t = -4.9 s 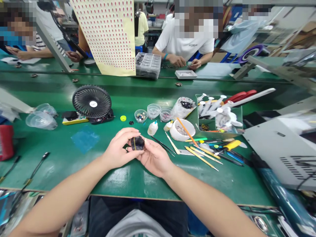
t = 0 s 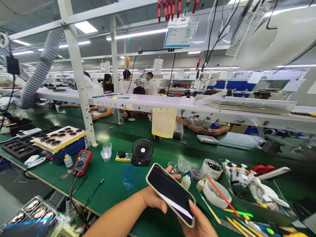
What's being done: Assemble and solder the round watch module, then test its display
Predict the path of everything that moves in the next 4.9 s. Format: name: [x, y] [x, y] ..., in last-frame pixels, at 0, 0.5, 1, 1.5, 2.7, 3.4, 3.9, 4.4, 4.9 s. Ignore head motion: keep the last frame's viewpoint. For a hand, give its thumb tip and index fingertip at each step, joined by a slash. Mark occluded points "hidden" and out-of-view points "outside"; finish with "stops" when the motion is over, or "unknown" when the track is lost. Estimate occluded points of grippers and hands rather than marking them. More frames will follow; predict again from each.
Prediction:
smartphone in pale case: [171, 194] [165, 189] [163, 188] [161, 189] [158, 184] [78, 213] [67, 231] outside outside
left hand: [165, 212]/[174, 168] [157, 177]/[174, 176] [151, 169]/[173, 176] [151, 167]/[170, 177] [149, 165]/[167, 171] [50, 207]/[85, 188] [37, 226]/[76, 199] outside/[67, 212] outside
right hand: [190, 203]/[181, 196] [171, 208]/[158, 196] [166, 206]/[160, 201] [165, 207]/[157, 201] [166, 208]/[160, 203] [160, 200]/[155, 198] [158, 200]/[154, 198] stops

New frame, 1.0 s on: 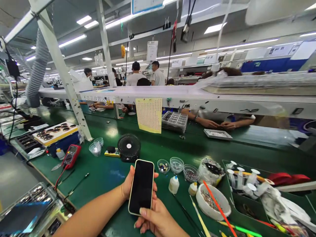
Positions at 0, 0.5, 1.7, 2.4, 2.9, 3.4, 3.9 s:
smartphone in pale case: [142, 188] [139, 189] [134, 183] [52, 203] [40, 219] [34, 231] outside
left hand: [131, 165]/[157, 176] [131, 164]/[154, 176] [126, 161]/[149, 170] [24, 195]/[64, 180] [11, 211]/[56, 190] [8, 220]/[50, 200] outside/[37, 221]
right hand: [139, 208]/[138, 202] [137, 209]/[135, 201] [138, 211]/[136, 204] [136, 200]/[134, 198] [132, 201]/[133, 197] stops

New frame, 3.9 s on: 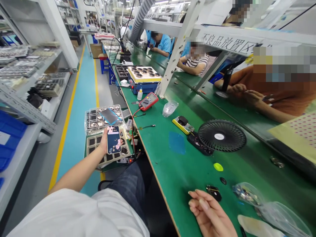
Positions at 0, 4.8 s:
right hand: [200, 198]/[196, 191] [205, 214]/[198, 204]

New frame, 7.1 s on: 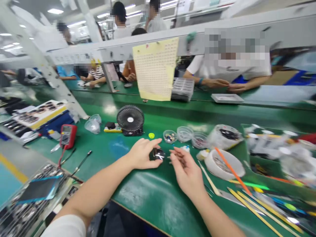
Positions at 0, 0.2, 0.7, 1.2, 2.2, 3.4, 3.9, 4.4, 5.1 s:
round watch module: [158, 155] [161, 155] [163, 158] [165, 162] [163, 163] [157, 149] [154, 150] [160, 154] [165, 158]
left hand: [158, 161]/[162, 141] [163, 161]/[165, 143] [166, 165]/[167, 150] [168, 168]/[169, 151] [164, 170]/[168, 153] [158, 152]/[161, 144] [149, 143]/[159, 145] [156, 152]/[162, 145] [160, 156]/[158, 156]
right hand: [169, 155]/[169, 149] [163, 155]/[158, 150] [167, 155]/[159, 152] [171, 157]/[162, 155] [169, 160]/[160, 158] [170, 159]/[157, 154] [162, 169]/[156, 156] [164, 166]/[159, 160] [164, 161]/[165, 156]

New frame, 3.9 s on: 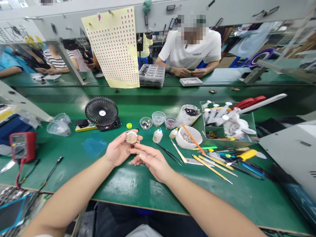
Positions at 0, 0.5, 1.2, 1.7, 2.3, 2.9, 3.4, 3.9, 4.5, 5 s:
round watch module: [131, 138] [137, 140] [143, 143] [144, 144] [138, 144] [121, 170] stops
black tweezers: [169, 153] [169, 153] [169, 153] [169, 153] [169, 153] [152, 152] [118, 144] [89, 144] [93, 142] [93, 141]
left hand: [125, 132]/[136, 132] [132, 139]/[138, 131] [138, 142]/[136, 143] [137, 146]/[139, 148] [138, 143]/[138, 136] [106, 164]/[107, 156] [92, 179]/[93, 170] [96, 181]/[97, 165] [103, 180]/[102, 159] [102, 180]/[102, 158]
right hand: [139, 154]/[133, 143] [140, 150]/[137, 146] [140, 146]/[142, 141] [143, 143]/[143, 143] [137, 148]/[136, 140] [159, 153]/[160, 154] [119, 148]/[127, 146] [94, 147]/[104, 143] [96, 147]/[106, 144] [96, 146]/[106, 144]

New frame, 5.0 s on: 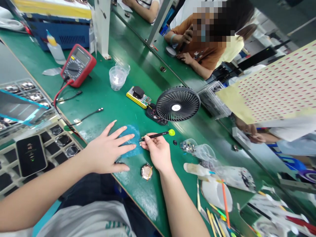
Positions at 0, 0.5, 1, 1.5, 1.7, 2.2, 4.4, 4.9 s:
round watch module: [147, 172] [147, 172] [148, 172] [185, 181] [204, 171] [189, 182] [182, 158] hidden
black tweezers: [155, 136] [166, 151] outside outside outside outside hidden hidden
left hand: [127, 167]/[137, 147] [127, 167]/[132, 140] [148, 183]/[150, 170] [193, 201]/[193, 184] [220, 200]/[204, 167] [206, 195]/[192, 176] [196, 161]/[186, 152] unknown
right hand: [144, 134]/[146, 135] [154, 137]/[154, 136] [198, 186]/[187, 170] [241, 211]/[216, 186] [250, 214]/[225, 192] [221, 195]/[209, 187] unknown

